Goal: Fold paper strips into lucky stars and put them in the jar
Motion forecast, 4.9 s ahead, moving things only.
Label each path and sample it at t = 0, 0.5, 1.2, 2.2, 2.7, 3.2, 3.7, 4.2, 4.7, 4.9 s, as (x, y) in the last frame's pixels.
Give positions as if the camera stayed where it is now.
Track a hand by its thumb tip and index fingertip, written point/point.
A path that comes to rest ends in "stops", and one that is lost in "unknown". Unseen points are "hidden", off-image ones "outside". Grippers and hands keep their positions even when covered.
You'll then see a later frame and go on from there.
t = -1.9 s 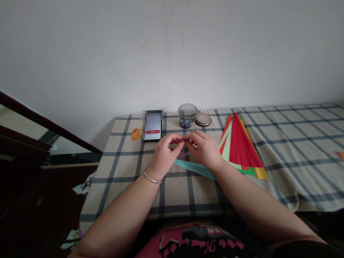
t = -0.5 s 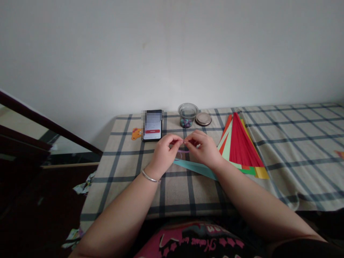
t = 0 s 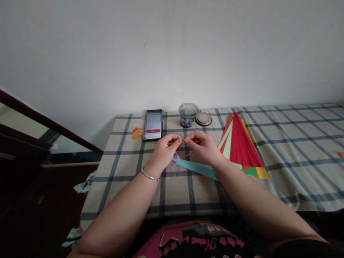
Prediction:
purple paper strip: (182, 145) (189, 139) (191, 140) (183, 138) (188, 142) (185, 139) (187, 134) (187, 136) (186, 138) (184, 136)
left hand: (182, 139)/(182, 141) (176, 137)/(179, 133) (190, 153)/(189, 148) (180, 139)/(183, 139) (178, 138)/(183, 137) (178, 138)/(178, 137) (183, 138)/(181, 138) (189, 144)/(187, 140) (184, 140)/(186, 137) (183, 139)/(183, 135)
right hand: (184, 140)/(186, 143) (190, 134)/(189, 136) (190, 134)/(193, 137) (201, 128)/(189, 145) (190, 137)/(186, 148) (186, 144)/(188, 144) (190, 138)/(191, 134) (187, 140)/(190, 141) (186, 143)/(187, 142) (185, 143)/(189, 142)

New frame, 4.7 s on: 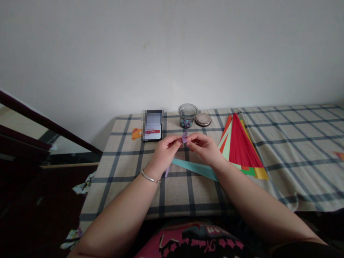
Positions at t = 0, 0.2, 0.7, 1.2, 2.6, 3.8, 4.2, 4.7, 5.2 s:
right hand: (185, 143)/(186, 142) (185, 143)/(188, 142) (186, 143)/(185, 133) (186, 142)/(184, 140) (184, 142)/(183, 145) (184, 142)/(183, 142) (186, 138)/(187, 143) (191, 134)/(192, 139) (187, 138)/(190, 141)

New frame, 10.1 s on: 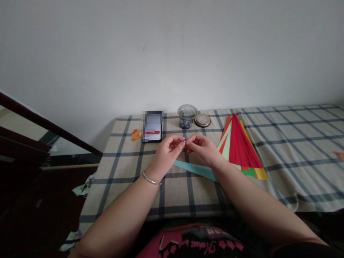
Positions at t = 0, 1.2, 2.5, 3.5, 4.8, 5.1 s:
left hand: (184, 143)/(184, 140) (183, 141)/(183, 140) (182, 142)/(186, 142) (185, 144)/(185, 141) (186, 147)/(187, 146) (186, 146)/(185, 141)

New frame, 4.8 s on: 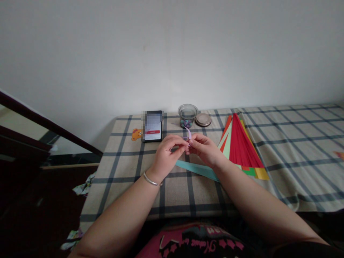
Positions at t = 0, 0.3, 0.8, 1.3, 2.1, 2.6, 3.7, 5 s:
left hand: (186, 146)/(187, 146) (186, 146)/(185, 141) (187, 145)/(186, 141) (189, 146)/(186, 140) (186, 144)/(187, 139) (185, 142)/(187, 138) (186, 142)/(186, 142) (185, 142)/(186, 141)

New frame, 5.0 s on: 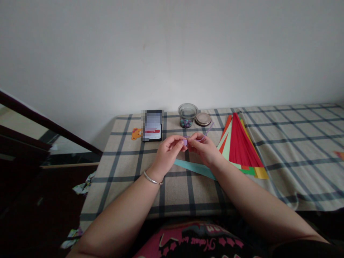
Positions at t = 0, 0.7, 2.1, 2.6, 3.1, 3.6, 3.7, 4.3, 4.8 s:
purple paper strip: (186, 143) (186, 143) (193, 138) stops
left hand: (185, 141)/(186, 141) (184, 141)/(190, 140) (186, 141)/(187, 139) (186, 141)/(188, 140) (184, 141)/(190, 137) (187, 144)/(189, 135) (187, 144)/(189, 134) (184, 142)/(187, 137) (185, 141)/(186, 139)

